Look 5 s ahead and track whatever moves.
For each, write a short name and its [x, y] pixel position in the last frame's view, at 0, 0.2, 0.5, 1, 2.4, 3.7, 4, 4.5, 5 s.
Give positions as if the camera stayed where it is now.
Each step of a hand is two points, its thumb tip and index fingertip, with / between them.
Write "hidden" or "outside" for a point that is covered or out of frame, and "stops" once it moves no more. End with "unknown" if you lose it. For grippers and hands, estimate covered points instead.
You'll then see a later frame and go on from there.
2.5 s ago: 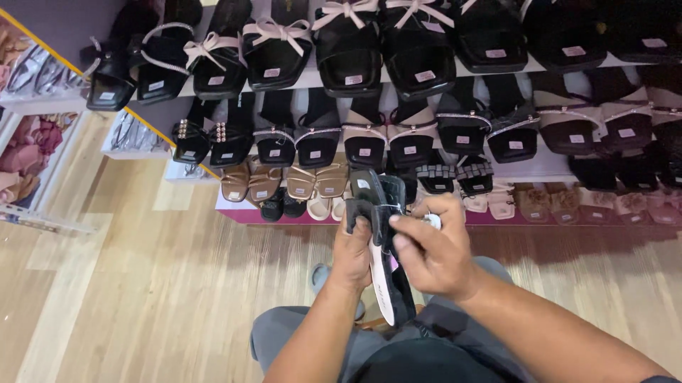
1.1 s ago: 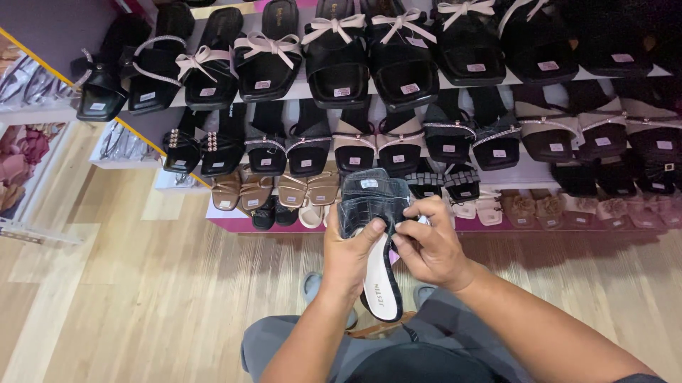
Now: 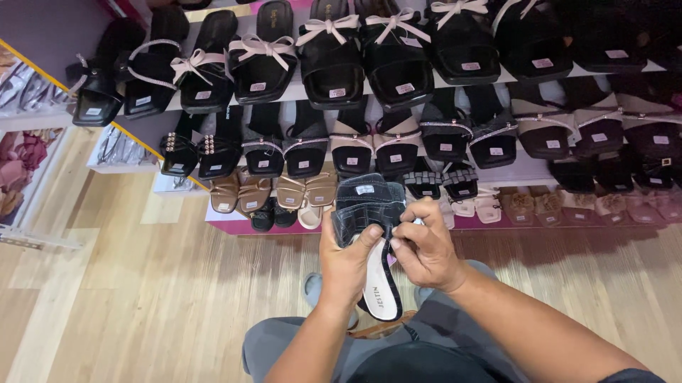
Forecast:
pair of black croc-pattern slides with white insoles: [373, 234] [373, 234] [374, 236] [379, 237] [380, 248] [376, 246] [386, 249] [424, 246] [466, 221]
left hand: [386, 225]/[358, 208] [386, 224]/[358, 208] [387, 224]/[359, 210] [389, 219]/[368, 208] [367, 209]/[381, 218] [363, 226]/[353, 209] [369, 229]/[363, 205] [398, 224]/[389, 187] [395, 221]/[385, 197]
right hand: [395, 240]/[395, 235] [397, 238]/[395, 233] [396, 240]/[391, 230] [392, 240]/[389, 236] [403, 216]/[388, 187] [407, 208]/[398, 209] [405, 213]/[399, 211] [433, 215]/[434, 219] [506, 218]/[503, 217]

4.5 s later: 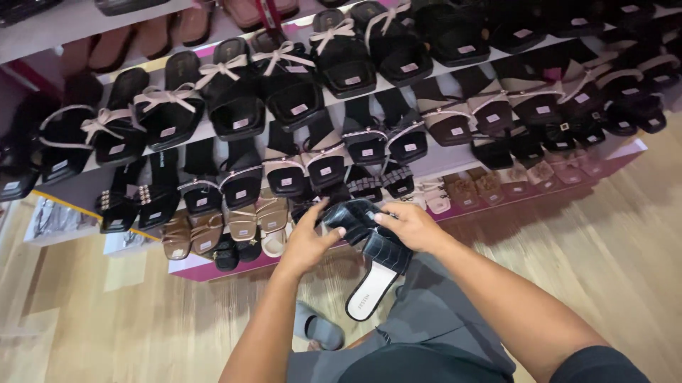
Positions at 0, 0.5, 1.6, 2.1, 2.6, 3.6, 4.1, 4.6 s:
pair of black croc-pattern slides with white insoles: [373, 247] [415, 216] [445, 178] [446, 178] [445, 179] [439, 169] stops
small white wiping cloth: hidden hidden hidden hidden hidden [433, 208] [340, 223] [326, 240]
left hand: [344, 232]/[330, 199] [341, 230]/[328, 209] [439, 178]/[425, 154] [433, 194]/[422, 169] [438, 193]/[426, 173] [437, 218]/[435, 199] [336, 222]/[334, 214] [322, 255]/[308, 229]
right hand: [376, 217]/[378, 220] [448, 205]/[445, 205] [467, 177]/[457, 181] [442, 187]/[433, 186] [449, 188]/[439, 192] [446, 179]/[428, 185] [347, 235]/[341, 210] [332, 244]/[326, 231]

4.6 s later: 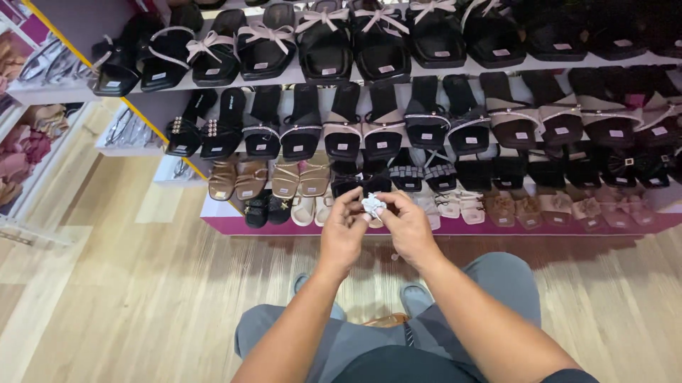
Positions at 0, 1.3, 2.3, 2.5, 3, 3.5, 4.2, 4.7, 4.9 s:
left hand: [367, 217]/[359, 190] [384, 217]/[363, 190] [369, 210]/[370, 206] [366, 211]/[367, 206] [368, 208]/[369, 204] [369, 215]/[371, 211] [390, 214]/[379, 212] [367, 208]/[372, 212] [364, 206]/[369, 211]
right hand: [377, 211]/[374, 198] [386, 206]/[383, 197] [389, 211]/[389, 197] [396, 209]/[391, 198] [404, 207]/[400, 190] [390, 211]/[395, 189] [390, 213]/[394, 195] stops

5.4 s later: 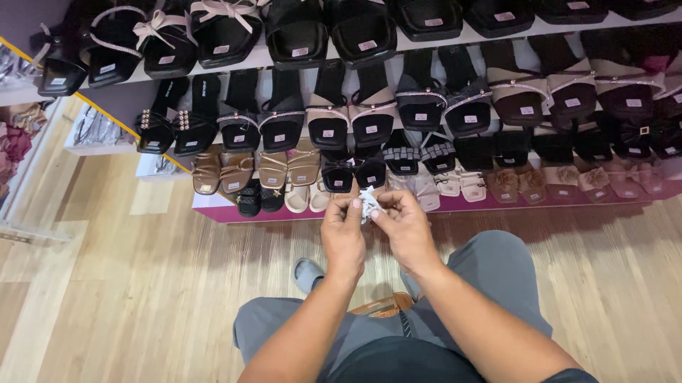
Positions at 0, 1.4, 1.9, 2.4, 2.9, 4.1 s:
left hand: [356, 197]/[358, 201] [354, 205]/[348, 198] [350, 204]/[343, 198] [359, 212]/[361, 205] [366, 220]/[372, 208] [342, 220]/[333, 201]
right hand: [370, 210]/[379, 195] [371, 211]/[375, 190] [377, 214]/[378, 190] [374, 215]/[380, 188] [378, 212]/[386, 208] [387, 201]/[384, 197]

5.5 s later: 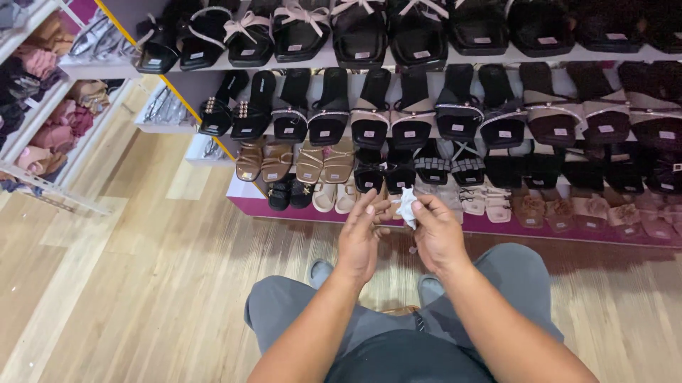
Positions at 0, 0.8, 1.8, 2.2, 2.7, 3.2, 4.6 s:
small white wiping cloth: [407, 207] [400, 224] [391, 231] [387, 224] [394, 176] [393, 156] hidden
left hand: [371, 209]/[373, 191] [388, 213]/[392, 220] [357, 218]/[372, 226] [341, 207]/[358, 212] [329, 215]/[353, 208] [327, 211]/[348, 204] [333, 204]/[349, 200]
right hand: [414, 201]/[410, 198] [395, 228]/[400, 216] [392, 232]/[394, 225] [388, 223]/[391, 217] [394, 177]/[398, 170] [394, 161]/[395, 150] [377, 179]/[383, 173]

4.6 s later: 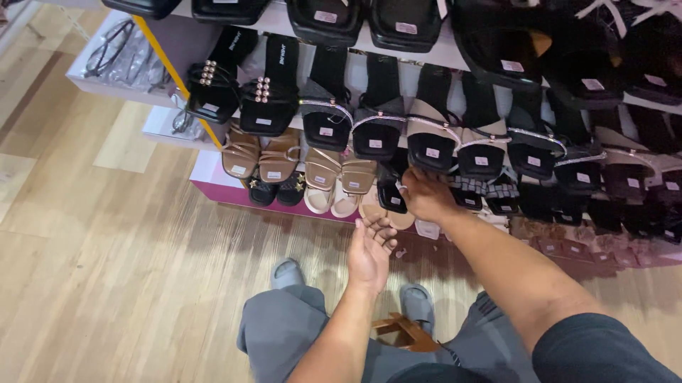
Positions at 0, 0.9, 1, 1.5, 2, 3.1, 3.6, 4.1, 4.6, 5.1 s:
small white wiping cloth: hidden hidden hidden [411, 260] [409, 281] [379, 241] [369, 204] [367, 252] [355, 243] [360, 216]
pair of glossy black sandals with gold lettering: [397, 188] [401, 215] [395, 231] [380, 249] [381, 263] [371, 250] [378, 257] [381, 258] [378, 258] [388, 263]
left hand: [357, 222]/[376, 218] [351, 212]/[368, 205] [366, 215]/[368, 211] [354, 233]/[357, 231] [350, 237]/[367, 234] [342, 227]/[351, 221] [352, 236]/[364, 241] [349, 236]/[357, 231] [337, 235]/[352, 226] [356, 239]/[367, 233]
right hand: [399, 190]/[405, 182] [407, 246]/[417, 245] [403, 264]/[414, 262] [417, 268]/[418, 261] [418, 280]/[417, 279] [386, 243]/[382, 240] [371, 209]/[376, 199] [372, 252]/[377, 246] [364, 247]/[365, 239] [363, 219]/[369, 212]

